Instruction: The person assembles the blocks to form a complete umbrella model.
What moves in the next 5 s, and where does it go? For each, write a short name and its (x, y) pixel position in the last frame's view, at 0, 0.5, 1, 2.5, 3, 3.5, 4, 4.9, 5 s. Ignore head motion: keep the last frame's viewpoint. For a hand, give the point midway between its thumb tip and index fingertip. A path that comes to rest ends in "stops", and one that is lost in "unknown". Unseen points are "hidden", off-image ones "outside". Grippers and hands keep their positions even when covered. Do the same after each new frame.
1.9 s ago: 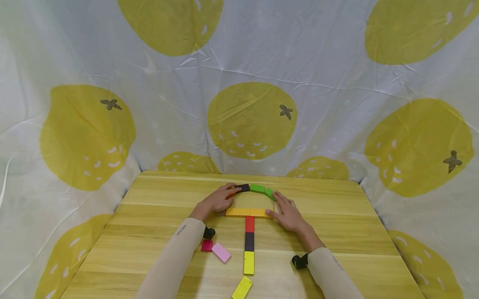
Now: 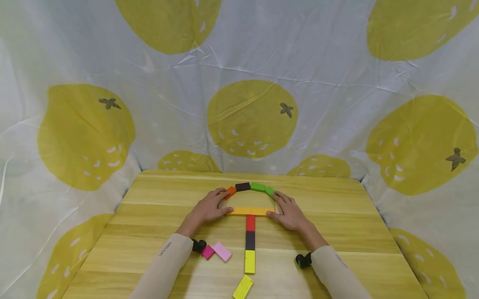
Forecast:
left hand: (226, 201) (226, 202) (225, 202) (225, 202) (223, 196) (222, 221) (228, 259) (241, 289) (240, 289)
right hand: (265, 204) (265, 204) (266, 203) (244, 246) stops

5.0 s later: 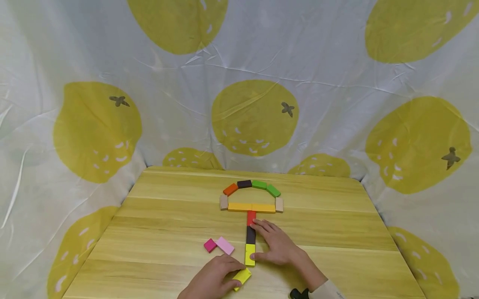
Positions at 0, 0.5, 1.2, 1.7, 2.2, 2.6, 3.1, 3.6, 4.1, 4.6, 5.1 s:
light pink rectangular block: (225, 246) (225, 246) (225, 246) (225, 246) (225, 246) (225, 246) (225, 246) (229, 248) (224, 251) (225, 261) (223, 261)
left hand: (241, 279) (240, 275) (240, 275) (240, 274) (240, 274) (241, 273) (233, 257) (230, 251) (225, 253) (225, 265) (223, 265)

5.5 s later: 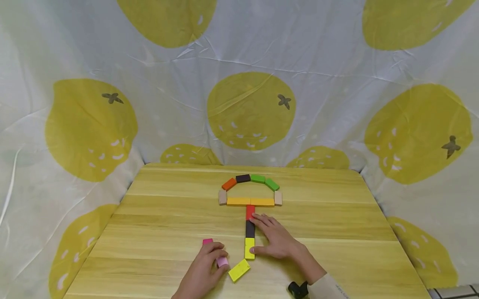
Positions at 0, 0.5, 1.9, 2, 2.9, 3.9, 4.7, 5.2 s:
small magenta block: (207, 243) (207, 243) (207, 243) (207, 243) (207, 243) (208, 244) (214, 241) (217, 242)
left hand: (223, 264) (223, 269) (225, 273) (225, 273) (225, 271) (204, 244) (211, 240) (213, 243)

